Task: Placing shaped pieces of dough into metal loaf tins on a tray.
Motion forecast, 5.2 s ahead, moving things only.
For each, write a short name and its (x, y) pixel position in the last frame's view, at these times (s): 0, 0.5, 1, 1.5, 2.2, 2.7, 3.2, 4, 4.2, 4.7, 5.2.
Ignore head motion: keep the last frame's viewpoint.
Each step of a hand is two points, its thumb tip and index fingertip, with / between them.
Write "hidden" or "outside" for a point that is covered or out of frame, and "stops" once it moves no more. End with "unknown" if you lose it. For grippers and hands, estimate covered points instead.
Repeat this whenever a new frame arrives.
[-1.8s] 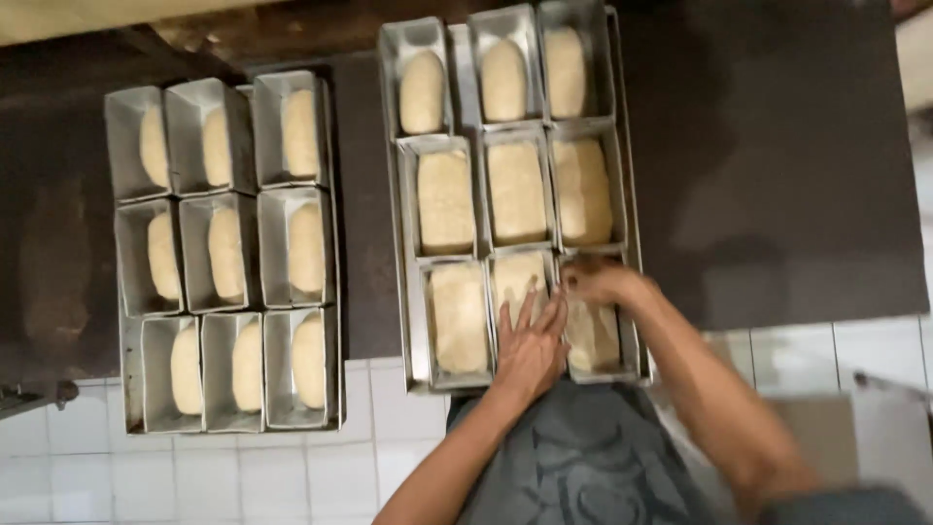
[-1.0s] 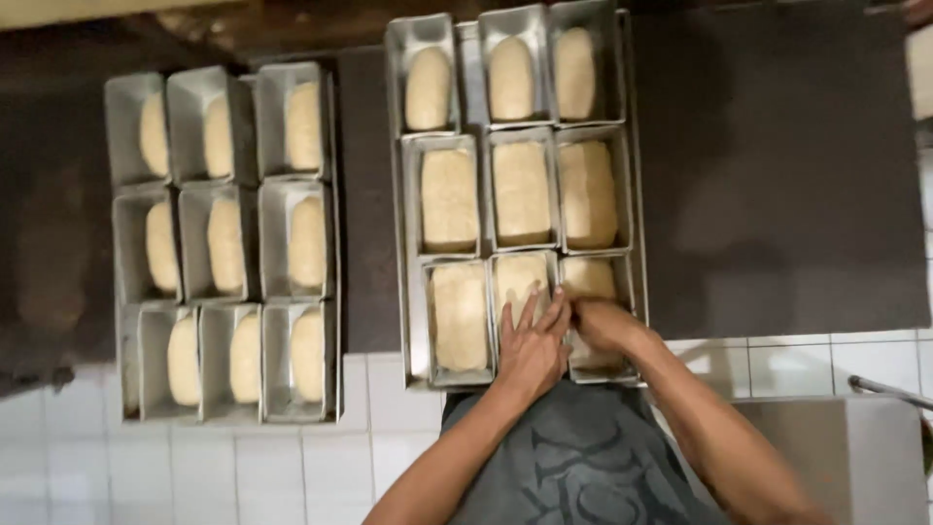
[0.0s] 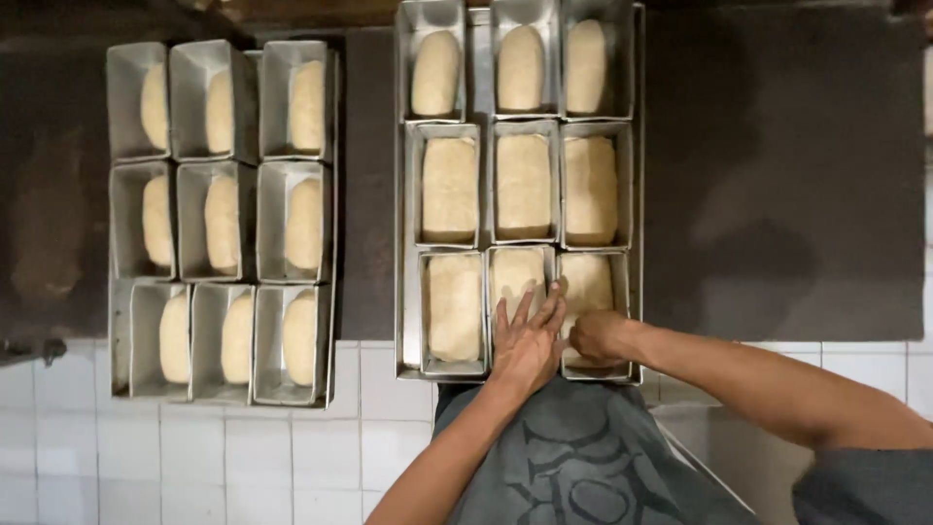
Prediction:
metal loaf tin with dough: (453, 311) (453, 311) (453, 311) (453, 311) (445, 365) (480, 380) (518, 323) (520, 320) stops
metal loaf tin with dough: (519, 299) (519, 299) (519, 299) (519, 299) (515, 333) (410, 333) (454, 321) (455, 315) stops
metal loaf tin with dough: (593, 311) (593, 311) (593, 311) (593, 311) (610, 339) (576, 312) (588, 324) (599, 315) stops
left hand: (561, 344)/(560, 300) (557, 340)/(561, 299) (560, 352)/(562, 300) (516, 332)/(521, 310) (477, 351)/(478, 350) (445, 359)/(434, 358) (490, 318)/(480, 316) (489, 320)/(481, 308) stops
right hand: (582, 352)/(586, 350) (568, 343)/(566, 335) (555, 289)/(559, 275) (578, 309)/(573, 302) (581, 334)/(584, 321) (594, 316)/(602, 314) (612, 333)/(634, 322) (565, 343)/(571, 345) (570, 346)/(575, 344) (521, 308)/(528, 307) (516, 346)/(517, 334)

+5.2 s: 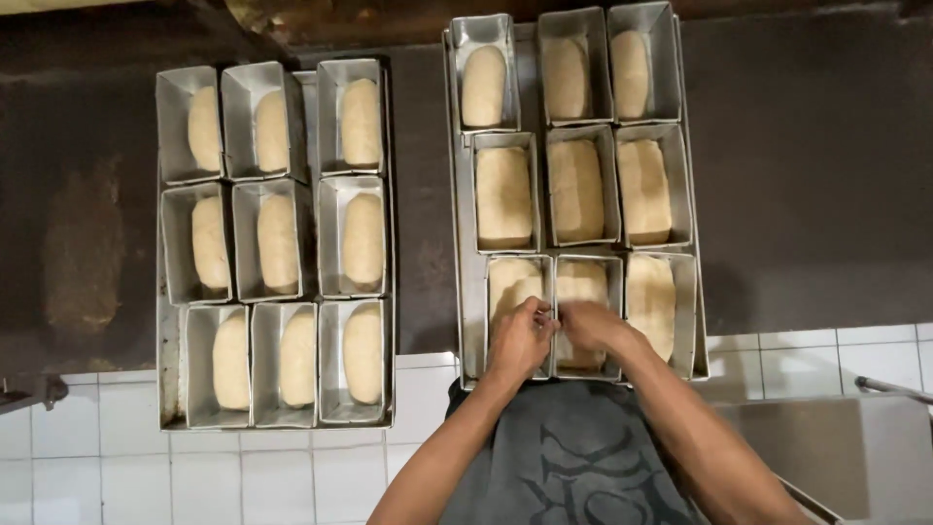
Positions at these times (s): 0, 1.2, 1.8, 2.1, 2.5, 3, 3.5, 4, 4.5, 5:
metal loaf tin with dough: (518, 311) (512, 308) (507, 317) (506, 205) stops
metal loaf tin with dough: (483, 76) (483, 76) (483, 76) (483, 76) (485, 85) (491, 79) (515, 135) (514, 427) (511, 454) (522, 367)
metal loaf tin with dough: (571, 69) (571, 69) (571, 69) (571, 69) (571, 69) (556, 70) (604, 127) (600, 437) (589, 460) (592, 363)
metal loaf tin with dough: (640, 66) (640, 66) (640, 66) (640, 66) (637, 75) (618, 62) (689, 118) (685, 435) (668, 457) (662, 354)
left hand: (554, 322)/(547, 311) (481, 315)/(477, 310) (479, 322)/(473, 319) (477, 311)/(466, 300) (471, 102)/(446, 100) (476, 75)/(459, 75) (492, 166)/(472, 165) (478, 455)/(463, 458) (483, 475)/(467, 478) (495, 392)/(481, 391)
right hand: (567, 347)/(565, 335) (512, 356)/(516, 358) (500, 290)/(508, 296) (508, 288)/(510, 294) (598, 88)/(623, 80) (583, 74)/(594, 63) (644, 167)/(657, 170) (642, 443)/(656, 426) (626, 459)/(640, 447) (623, 369)/(636, 362)

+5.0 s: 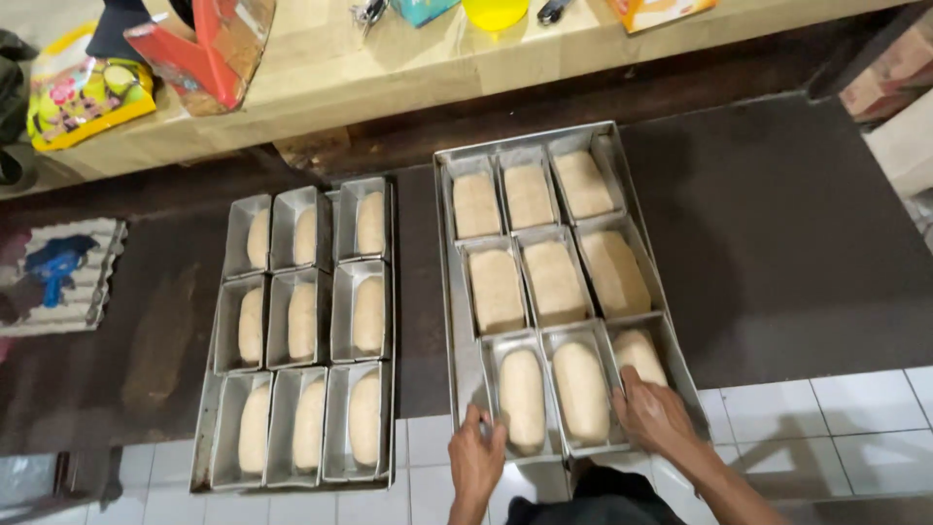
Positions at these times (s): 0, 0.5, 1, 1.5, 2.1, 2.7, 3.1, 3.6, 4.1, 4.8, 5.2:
metal loaf tin with dough: (520, 395) (522, 368) (519, 359) (517, 360) (516, 348) (518, 356) (518, 350) (517, 351) (519, 350) (517, 337) (519, 353)
metal loaf tin with dough: (583, 386) (586, 344) stops
metal loaf tin with dough: (647, 373) (651, 335) stops
left hand: (498, 421)/(486, 421) (501, 389)/(493, 390) (496, 374)/(494, 364) (499, 374)/(492, 360) stops
right hand: (616, 393)/(628, 386) (596, 353)/(604, 340) (542, 388)/(549, 385) (520, 348)/(529, 349) (539, 409)/(546, 407) (524, 358)/(522, 356) (543, 387)/(547, 383) (534, 364)/(541, 364) (516, 358)/(537, 350) (544, 399)/(550, 403) (533, 377)/(534, 371)

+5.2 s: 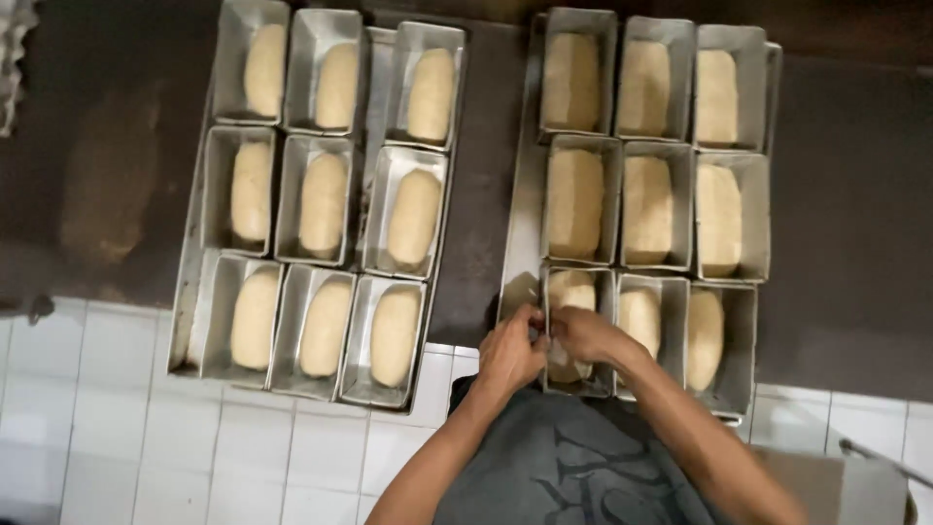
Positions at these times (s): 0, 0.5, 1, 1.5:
right hand: (554, 331)/(554, 323) (555, 287)/(557, 290) (570, 357)/(573, 355) (576, 304)/(583, 307)

